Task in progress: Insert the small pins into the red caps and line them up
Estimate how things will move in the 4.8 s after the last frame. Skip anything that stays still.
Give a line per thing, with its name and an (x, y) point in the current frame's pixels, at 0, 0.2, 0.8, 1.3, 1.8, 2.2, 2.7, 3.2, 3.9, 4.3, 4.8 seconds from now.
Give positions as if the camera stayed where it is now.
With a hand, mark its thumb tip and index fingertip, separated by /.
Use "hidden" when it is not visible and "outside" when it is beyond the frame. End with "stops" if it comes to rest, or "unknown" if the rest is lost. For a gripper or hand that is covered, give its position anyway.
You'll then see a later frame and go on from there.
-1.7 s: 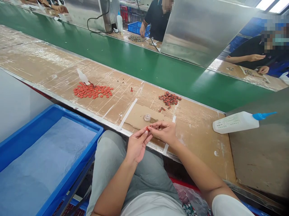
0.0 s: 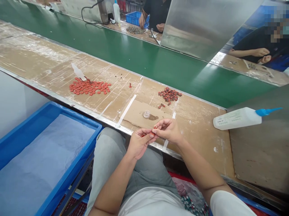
small dark red figurine pin: (155, 128) (155, 127) (154, 129) (152, 126) (146, 100) (137, 86) (132, 86) stops
round red cap: (153, 132) (152, 131) (151, 133) (149, 131) (145, 102) (135, 90) (133, 89) stops
round red cap: hidden hidden hidden hidden hidden hidden hidden hidden (116, 139) (122, 133) (123, 130)
bunch of round red caps: hidden hidden hidden hidden (131, 134) (114, 132) (112, 133) (116, 135) (114, 137) (118, 139) (120, 139)
left hand: (153, 134)/(150, 131) (152, 132)/(150, 130) (150, 133)/(148, 130) (148, 131)/(146, 128) (128, 121)/(137, 120) (110, 124)/(116, 117) (109, 124)/(115, 118) (110, 125)/(121, 118) (108, 127)/(118, 119) (115, 128)/(122, 121) (131, 133)/(132, 126)
right hand: (152, 132)/(154, 128) (153, 130)/(154, 126) (151, 133)/(154, 128) (150, 130)/(153, 125) (146, 99)/(148, 97) (135, 89)/(136, 87) (132, 88)/(134, 84) (151, 27)/(139, 33) (119, 138)/(116, 135) (124, 133)/(125, 128) (134, 130)/(136, 129)

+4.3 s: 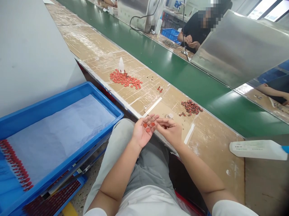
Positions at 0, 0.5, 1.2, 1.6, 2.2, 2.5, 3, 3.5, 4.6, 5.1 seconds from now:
small dark red figurine pin: hidden hidden (182, 114) (181, 115) (183, 114) (184, 113) (176, 113) (175, 113) (174, 113) (177, 113)
round red cap: (153, 124) (154, 122) (155, 119) (156, 118) (157, 118) (157, 118) (159, 119) (161, 121) stops
left hand: (148, 118)/(154, 115) (164, 126)/(164, 121) (154, 119)/(155, 117) (154, 118)/(155, 116) (156, 119)/(156, 117) (157, 120)/(156, 116) (157, 121)/(157, 118) (161, 123)/(160, 119) stops
right hand: (156, 125)/(156, 121) (165, 125)/(165, 125) (183, 117)/(181, 113) (182, 116)/(180, 114) (184, 115)/(184, 114) (183, 114)/(184, 112) (176, 114)/(177, 111) (176, 114)/(176, 112) (175, 115)/(174, 113) (180, 113)/(180, 111)

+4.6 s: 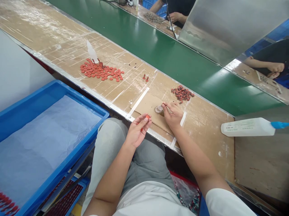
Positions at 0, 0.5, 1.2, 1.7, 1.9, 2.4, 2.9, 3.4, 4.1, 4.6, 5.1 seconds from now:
small dark red figurine pin: (163, 105) (166, 104) (156, 117) stops
round red cap: (148, 116) (148, 117) (152, 118) (151, 119) (151, 119) (152, 120) stops
left hand: (147, 119)/(147, 115) (147, 119)/(147, 115) (151, 119)/(151, 115) (150, 120)/(151, 117) (150, 120)/(151, 117) (151, 120)/(150, 118) (151, 121)/(150, 118) stops
right hand: (164, 106)/(163, 104) (169, 104)/(169, 101) (158, 119)/(159, 115) (156, 121)/(157, 117) (156, 121)/(157, 117) (156, 121)/(157, 117) (155, 122)/(156, 119) (155, 123)/(156, 119) (156, 122)/(159, 116) stops

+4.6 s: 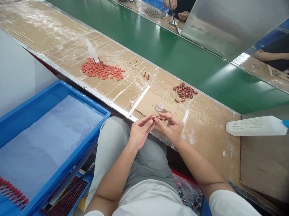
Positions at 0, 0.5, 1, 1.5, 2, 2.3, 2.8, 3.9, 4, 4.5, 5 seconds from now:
small dark red figurine pin: (156, 118) (157, 117) (158, 119) (159, 119) (160, 122) (164, 124) (164, 127) (152, 77) stops
round red cap: (153, 119) (153, 119) (155, 121) (156, 122) (157, 125) (160, 126) (160, 129) (150, 81) stops
round red cap: hidden hidden hidden hidden hidden hidden hidden (130, 125) (129, 126) (130, 125) (138, 125)
left hand: (152, 121)/(151, 116) (153, 121)/(152, 116) (154, 122)/(153, 119) (154, 123)/(153, 120) (156, 125)/(155, 121) (159, 127)/(157, 122) (159, 131)/(158, 126) (128, 112)/(137, 109) (127, 112)/(137, 109) (123, 111)/(135, 107) (131, 115)/(140, 111)
right hand: (156, 121)/(159, 114) (157, 120)/(160, 113) (157, 122)/(159, 115) (157, 123)/(158, 118) (158, 125)/(160, 119) (161, 127)/(163, 122) (161, 131)/(165, 126) (150, 79)/(151, 78) (150, 79)/(151, 77) (136, 124)/(132, 120) (140, 127)/(141, 122)

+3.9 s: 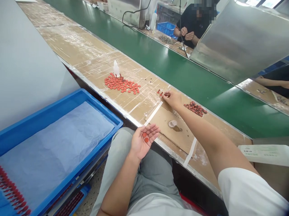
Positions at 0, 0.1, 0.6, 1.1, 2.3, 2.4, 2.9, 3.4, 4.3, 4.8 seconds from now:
small dark red figurine pin: hidden hidden hidden hidden (187, 119) (187, 119) (185, 120) (181, 124) (182, 120) (178, 121)
round red cap: (147, 140) (146, 140) (147, 140) (155, 141) (160, 131) (160, 131) (161, 130) (160, 130) (162, 131) (163, 131)
left hand: (145, 127)/(154, 125) (145, 126)/(154, 125) (142, 126)/(152, 122) (150, 130)/(158, 127) (158, 132)/(157, 127) (159, 131)/(158, 128) (159, 131)/(159, 127) (158, 131)/(159, 127) (161, 132)/(161, 128) (162, 133)/(162, 128)
right hand: (164, 96)/(164, 94) (164, 96)/(164, 94) (155, 140)/(151, 135) (158, 144)/(158, 138) (189, 119)/(189, 118) (188, 119)/(187, 118) (186, 122)/(182, 121) (182, 125)/(181, 124) (184, 121)/(185, 117) (179, 122)/(178, 119)

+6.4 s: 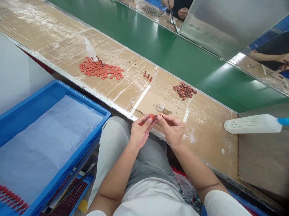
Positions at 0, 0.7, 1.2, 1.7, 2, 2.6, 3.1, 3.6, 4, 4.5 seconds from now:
small dark red figurine pin: (156, 116) (156, 117) (156, 117) (156, 118) (157, 119) (157, 118) (158, 119) (159, 120) (162, 124) (162, 122)
round red cap: (152, 117) (152, 117) (152, 117) (152, 118) (153, 119) (153, 118) (154, 120) (155, 120) (157, 124) (157, 124)
left hand: (152, 119)/(151, 114) (151, 119)/(150, 114) (151, 120)/(150, 115) (152, 121)/(151, 116) (153, 122)/(152, 116) (154, 122)/(151, 116) (155, 123)/(153, 117) (156, 124)/(152, 117) (159, 129)/(155, 123) (160, 129)/(155, 122)
right hand: (158, 118)/(160, 115) (157, 120)/(159, 116) (156, 120)/(159, 117) (156, 120)/(159, 118) (157, 120)/(160, 118) (157, 120)/(159, 118) (157, 121)/(159, 118) (158, 123)/(162, 120) (161, 127)/(164, 124) (162, 126)/(165, 121)

